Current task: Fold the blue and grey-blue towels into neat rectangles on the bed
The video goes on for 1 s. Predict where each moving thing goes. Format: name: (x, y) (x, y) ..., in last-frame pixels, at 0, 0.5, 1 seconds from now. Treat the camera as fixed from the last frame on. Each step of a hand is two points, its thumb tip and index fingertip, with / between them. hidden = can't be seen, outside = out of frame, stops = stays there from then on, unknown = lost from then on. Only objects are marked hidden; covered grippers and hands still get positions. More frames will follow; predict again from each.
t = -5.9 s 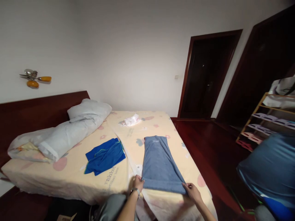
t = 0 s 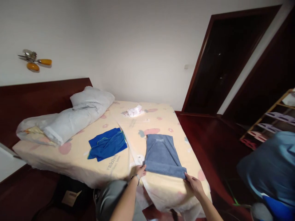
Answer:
left hand: (148, 165)/(145, 168) (147, 171)/(145, 170) (147, 173)/(147, 167)

